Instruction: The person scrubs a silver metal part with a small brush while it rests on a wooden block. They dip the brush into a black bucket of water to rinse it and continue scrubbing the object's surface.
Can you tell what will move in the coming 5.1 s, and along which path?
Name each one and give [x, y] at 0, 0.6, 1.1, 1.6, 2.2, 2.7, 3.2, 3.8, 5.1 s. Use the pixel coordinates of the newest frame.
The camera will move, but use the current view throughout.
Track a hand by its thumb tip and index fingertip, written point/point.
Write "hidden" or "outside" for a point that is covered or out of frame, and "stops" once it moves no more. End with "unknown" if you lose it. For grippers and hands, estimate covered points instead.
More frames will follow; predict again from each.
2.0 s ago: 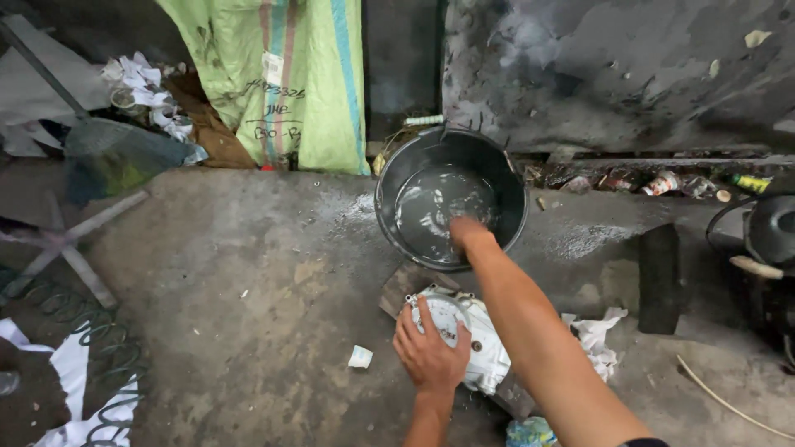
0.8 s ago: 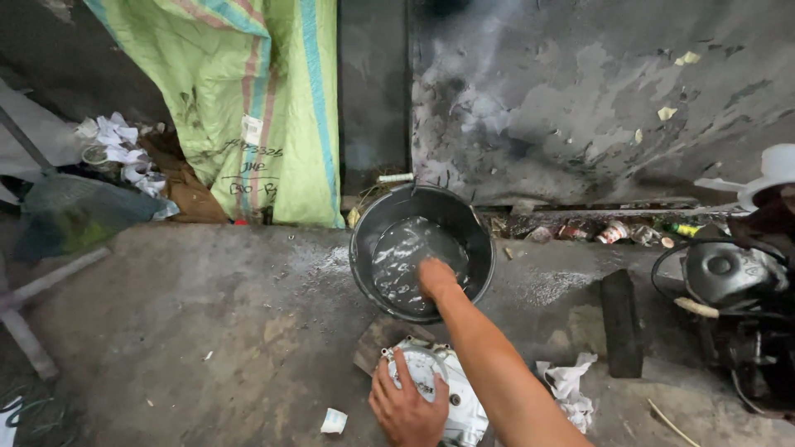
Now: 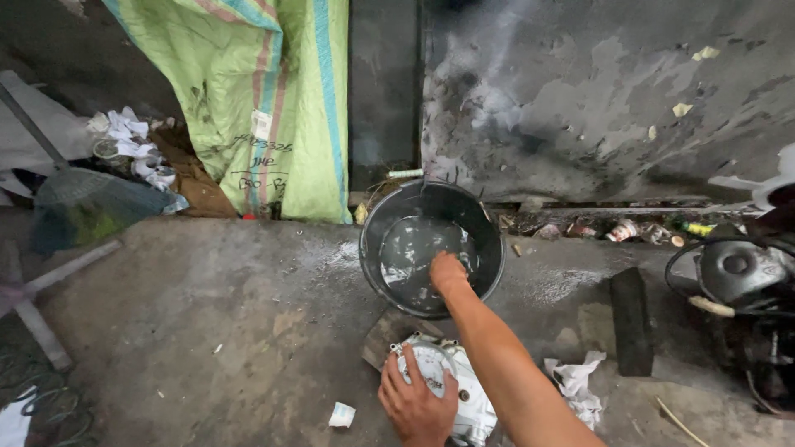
small dark scrubbing brush: hidden hidden [436, 268] [518, 353] [493, 410] [478, 389] [475, 389] [484, 402] [475, 382]
left hand: [443, 373]/[407, 347] [446, 373]/[409, 348] [450, 376]/[409, 351] [457, 378]/[412, 350] [450, 379]/[413, 349] [443, 376]/[413, 349] [443, 376]/[412, 348] [446, 378]/[416, 348] [461, 423]/[428, 343]
right hand: [440, 266]/[445, 252] [436, 283]/[435, 279] [432, 273]/[432, 275] [512, 366]/[511, 345] [502, 434]/[487, 420] [490, 422]/[476, 393] [479, 420]/[472, 392] [481, 429]/[480, 412] [472, 411]/[473, 388]

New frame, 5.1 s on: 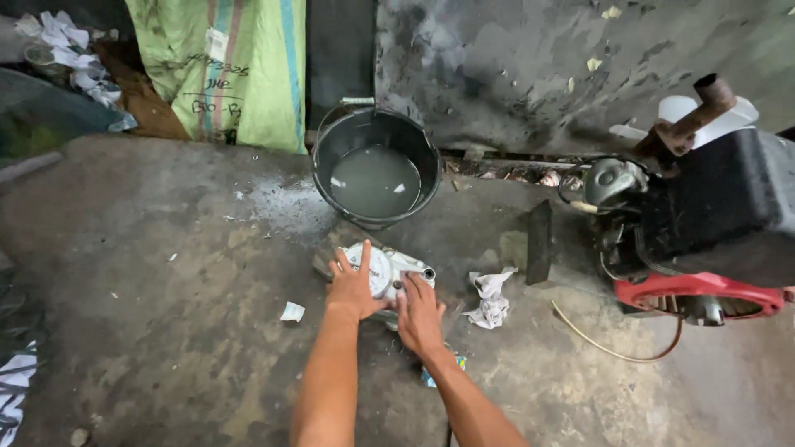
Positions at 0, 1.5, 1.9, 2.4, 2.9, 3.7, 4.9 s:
small dark scrubbing brush: [404, 276] [403, 269] [406, 277] [408, 274] [402, 271] [410, 290] [413, 289]
right hand: [400, 297]/[402, 281] [401, 288]/[399, 272] [403, 302]/[401, 280] [405, 291]/[402, 285] [403, 292]/[399, 276] [415, 312]/[407, 292] [419, 304]/[408, 290]

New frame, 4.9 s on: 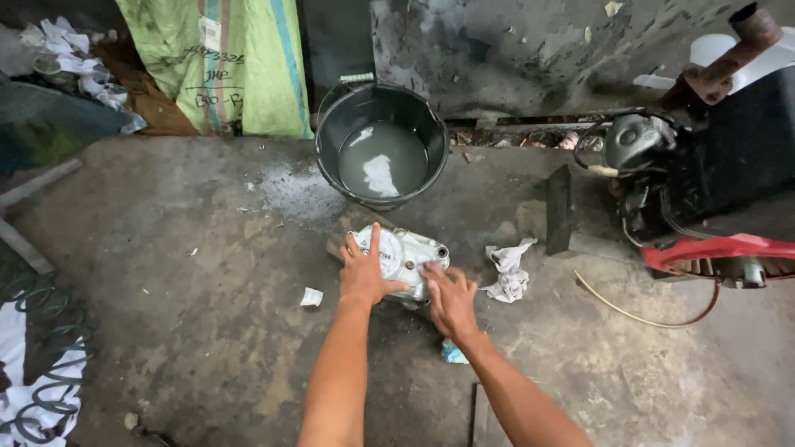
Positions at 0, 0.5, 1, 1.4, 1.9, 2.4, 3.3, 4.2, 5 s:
small dark scrubbing brush: [426, 268] [424, 262] [421, 256] [418, 252] [415, 247] [414, 248] [407, 241] [404, 238] [419, 257]
right hand: [432, 283]/[421, 270] [424, 285]/[419, 265] [421, 273]/[415, 257] [419, 271]/[414, 255] [416, 265]/[412, 249] [417, 265]/[412, 252] [404, 259]/[403, 247] [401, 244]/[398, 241] [416, 276]/[414, 263]

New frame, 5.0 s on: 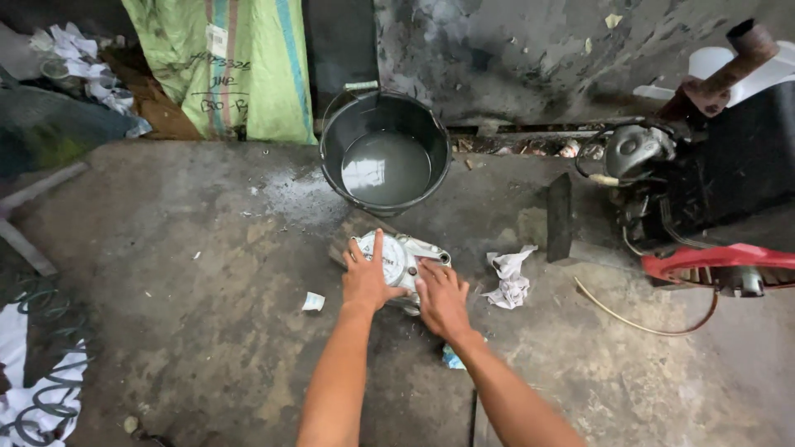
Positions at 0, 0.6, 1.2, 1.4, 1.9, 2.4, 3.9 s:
small dark scrubbing brush: [422, 263] [413, 253] [411, 243] [421, 254] [431, 257] [436, 259] [418, 245]
right hand: [418, 282]/[417, 269] [408, 268]/[409, 261] [405, 252]/[402, 246] [417, 266]/[414, 257] [426, 269]/[423, 258] [433, 268]/[428, 261] [412, 258]/[408, 254]

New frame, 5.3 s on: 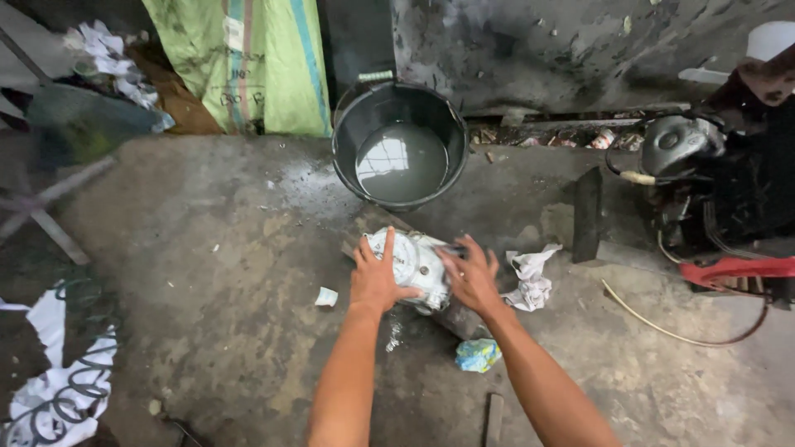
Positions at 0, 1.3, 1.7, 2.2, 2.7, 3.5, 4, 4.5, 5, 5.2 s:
small dark scrubbing brush: [450, 253] [426, 239] [435, 243] [432, 252] [434, 243] [441, 254] [449, 256] [432, 251] [434, 242] [442, 250]
right hand: [445, 263]/[436, 251] [422, 251]/[413, 243] [428, 252]/[421, 250] [425, 263]/[419, 253] [426, 251]/[423, 253] [434, 262]/[430, 257] [440, 268]/[435, 261] [426, 266]/[421, 257] [425, 256]/[427, 236] [431, 255]/[436, 244]

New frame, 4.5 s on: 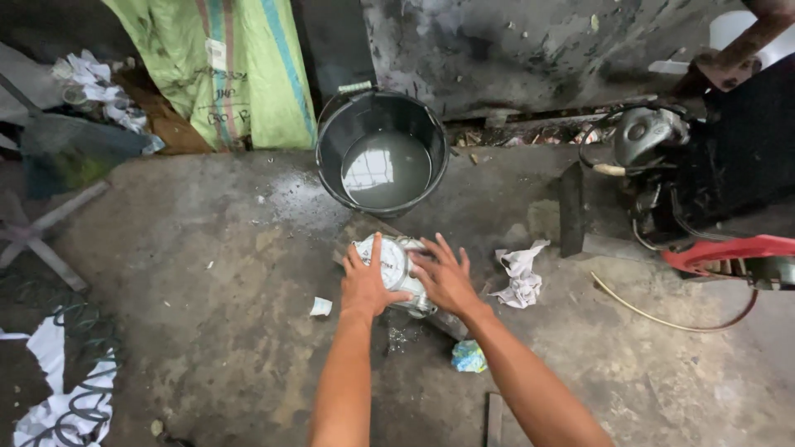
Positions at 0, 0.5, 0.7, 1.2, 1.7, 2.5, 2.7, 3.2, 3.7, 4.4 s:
small dark scrubbing brush: [420, 255] [423, 245] [431, 253] [403, 252] [403, 251] [409, 262] [403, 248] stops
right hand: [414, 269]/[409, 261] [414, 259]/[415, 240] [419, 258]/[424, 247] [391, 259]/[399, 244] [386, 255]/[397, 241] [395, 277]/[407, 255] [388, 250]/[397, 242] [383, 250]/[395, 240] [386, 247]/[396, 238] [397, 256]/[397, 242]

